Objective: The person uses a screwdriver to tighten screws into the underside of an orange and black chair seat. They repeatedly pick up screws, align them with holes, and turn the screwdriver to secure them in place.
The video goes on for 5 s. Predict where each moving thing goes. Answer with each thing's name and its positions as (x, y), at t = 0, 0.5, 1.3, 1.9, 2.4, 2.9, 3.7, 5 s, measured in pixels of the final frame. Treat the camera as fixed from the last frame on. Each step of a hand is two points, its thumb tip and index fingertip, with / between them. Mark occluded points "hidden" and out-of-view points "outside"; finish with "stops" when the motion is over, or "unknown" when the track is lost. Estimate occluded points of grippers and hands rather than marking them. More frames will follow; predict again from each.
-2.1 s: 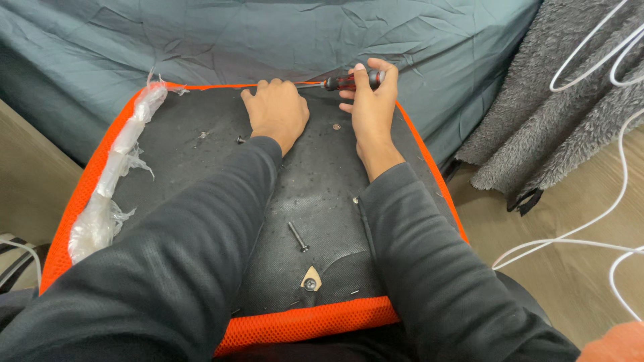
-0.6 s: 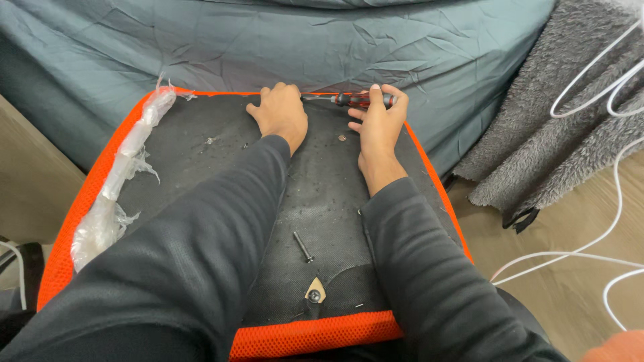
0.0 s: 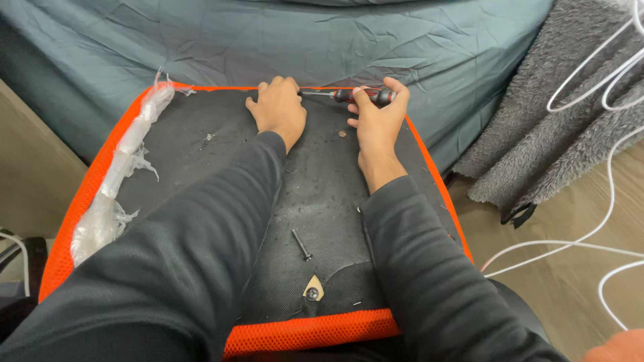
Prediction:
red and black screwdriver: (345, 96) (344, 93) (342, 89) (348, 92) (350, 96) (364, 95) (414, 86) (387, 81)
long dark screw: (251, 144) (251, 144) (251, 144) (247, 131) (272, 140) (274, 147) hidden hidden
left hand: (299, 101)/(296, 93) (303, 100)/(288, 95) (258, 123)/(249, 113) (251, 134)/(249, 131) (275, 134)/(276, 123) (277, 143)/(271, 136) (254, 133)/(252, 125) (353, 130)/(357, 123)
right hand: (359, 90)/(385, 80) (358, 88)/(383, 73) (366, 76)/(387, 73) (365, 51)/(396, 38) (324, 70)/(328, 81) (352, 62)/(341, 77) (400, 60)/(412, 63) (366, 71)/(392, 62)

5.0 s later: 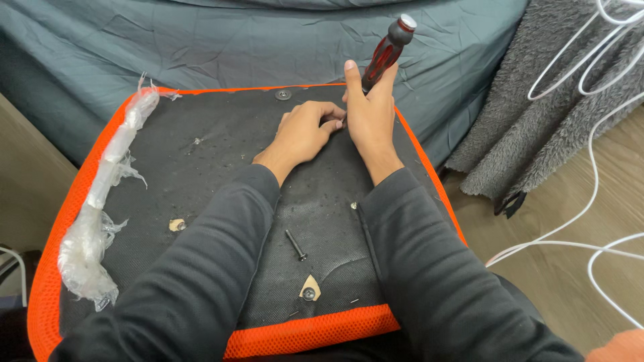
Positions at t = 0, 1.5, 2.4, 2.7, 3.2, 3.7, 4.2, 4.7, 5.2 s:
red and black screwdriver: (371, 75) (358, 64) (349, 64) stops
left hand: (339, 124)/(343, 118) (323, 121)/(334, 101) (331, 115)/(334, 115) (332, 114)/(333, 112) (338, 117)/(333, 117) (337, 119)/(335, 110) (337, 117)/(335, 112) (338, 120)/(336, 111) (341, 122)/(335, 115)
right hand: (350, 65)/(376, 57) (346, 68)/(362, 62) (336, 69)/(350, 61) (339, 68)/(350, 61) (338, 71)/(353, 63) (338, 69)/(349, 62) stops

